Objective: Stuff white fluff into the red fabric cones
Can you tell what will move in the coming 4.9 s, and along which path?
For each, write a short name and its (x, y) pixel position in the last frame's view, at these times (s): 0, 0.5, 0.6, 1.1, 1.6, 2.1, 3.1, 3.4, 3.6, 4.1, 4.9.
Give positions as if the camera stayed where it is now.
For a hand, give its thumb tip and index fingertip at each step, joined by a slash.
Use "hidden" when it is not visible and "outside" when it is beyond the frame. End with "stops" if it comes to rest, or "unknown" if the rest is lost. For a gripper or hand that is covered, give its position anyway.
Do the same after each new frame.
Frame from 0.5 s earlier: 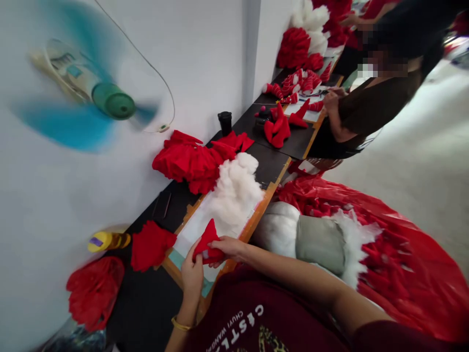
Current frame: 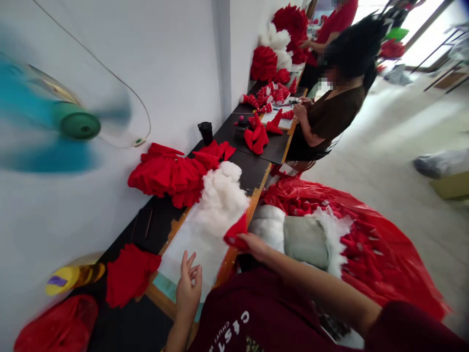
red fabric cone: hidden hidden hidden hidden hidden hidden (168, 307) (156, 302) (159, 307) (154, 322) (154, 322)
red fabric cone: hidden hidden hidden hidden hidden hidden (149, 318) (131, 342) (153, 320) (169, 296) (160, 313)
left hand: (198, 267)/(184, 250) (200, 286)/(201, 274) (204, 288)/(205, 274) (186, 334)/(187, 316) outside outside/(178, 340) (169, 320)/(171, 309) (171, 305)/(166, 295) (176, 301)/(178, 291) (186, 290)/(189, 284) (201, 239)/(204, 234)
right hand: (237, 235)/(235, 240) (293, 219)/(288, 226) (252, 227)/(251, 226) (150, 292)/(141, 290) (130, 293)/(132, 297) (134, 291)/(129, 293) (184, 274)/(181, 278) (176, 291)/(169, 297) (186, 286)/(178, 294) (198, 263)/(190, 264) (206, 235)/(201, 231)

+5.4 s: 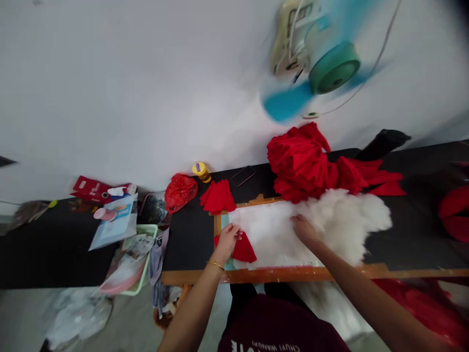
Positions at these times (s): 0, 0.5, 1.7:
small white fluff tuft: (238, 234) (245, 244) (265, 272)
left hand: (239, 226)/(239, 230) (244, 242)/(244, 243) (246, 247)/(250, 245)
right hand: (296, 226)/(290, 220) (251, 242)/(247, 243) (264, 266)/(263, 266)

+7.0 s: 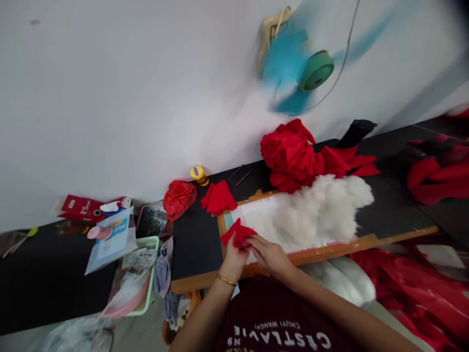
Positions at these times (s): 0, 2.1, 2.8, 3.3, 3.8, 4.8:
red fabric cone: (243, 234) (246, 225) (233, 229) stops
white fluff wad: hidden hidden (280, 222) (242, 222) (259, 228) (249, 228)
right hand: (251, 248)/(242, 240) (297, 228)/(289, 223) (289, 228)/(280, 214) (291, 210)/(287, 196) (270, 230)/(263, 227) (260, 220)/(256, 214)

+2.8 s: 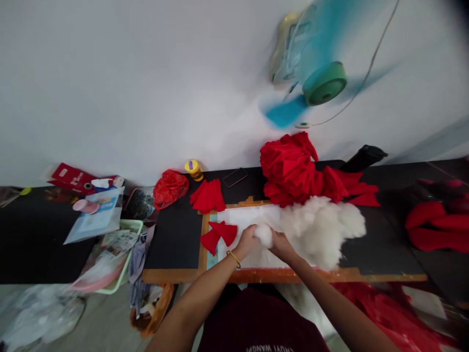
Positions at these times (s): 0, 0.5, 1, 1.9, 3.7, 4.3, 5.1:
white fluff wad: (263, 235) (224, 226) (239, 236) (228, 235) (232, 234) (234, 239) (235, 240)
left hand: (254, 239)/(261, 229) (227, 237)/(224, 224) (232, 240)/(234, 233) (228, 237)/(226, 229) (229, 239)/(230, 227) (231, 247)/(232, 228) (228, 239)/(229, 240)
right hand: (271, 242)/(265, 227) (277, 225)/(277, 210) (249, 241)/(243, 236) (240, 230)/(239, 222) (232, 245)/(235, 226) (244, 240)/(238, 234) (248, 239)/(245, 239)

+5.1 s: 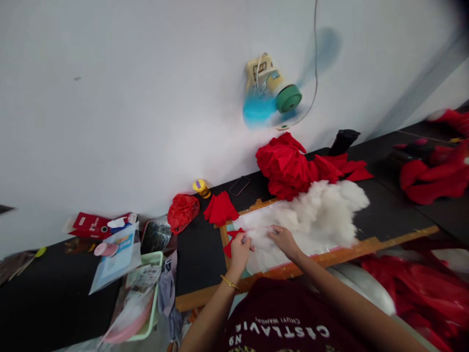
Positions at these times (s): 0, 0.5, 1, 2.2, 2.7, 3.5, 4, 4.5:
left hand: (252, 238)/(252, 239) (261, 235)/(258, 228) (251, 229)/(255, 226) (262, 236)/(259, 230) (264, 240)/(262, 234) (256, 237)/(255, 233) (259, 235)/(257, 231) (254, 231)/(251, 227)
right hand: (268, 233)/(266, 235) (263, 235)/(259, 232) (262, 244)/(260, 223) (265, 236)/(262, 230) (265, 245)/(259, 239) (266, 242)/(261, 228) (269, 227)/(268, 231) (263, 237)/(262, 236)

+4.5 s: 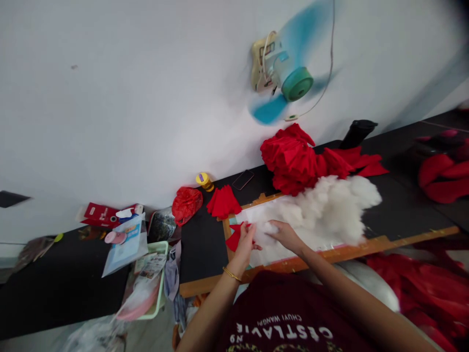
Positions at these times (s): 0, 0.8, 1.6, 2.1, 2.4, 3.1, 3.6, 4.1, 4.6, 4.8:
red fabric cone: (236, 228) (236, 228) (236, 228) (236, 228) (236, 228) (236, 228) (243, 220) (245, 222) (241, 230) (244, 236)
white fluff wad: (263, 232) (263, 235) (264, 237) (264, 239) (273, 251) (276, 248) (296, 234) (283, 234) (269, 234) (279, 237)
left hand: (255, 226)/(253, 222) (259, 230)/(258, 220) (263, 234)/(262, 232) (257, 234)/(258, 232) (274, 253)/(271, 243) (276, 247)/(273, 242) (263, 241)/(265, 231) (249, 231)/(251, 229) (252, 236)/(254, 225) (250, 240)/(251, 224)
right hand: (265, 232)/(264, 231) (265, 231)/(263, 230) (273, 231)/(270, 231) (279, 230)/(275, 209) (271, 249)/(264, 244) (276, 256)/(269, 238) (290, 233)/(285, 233) unknown

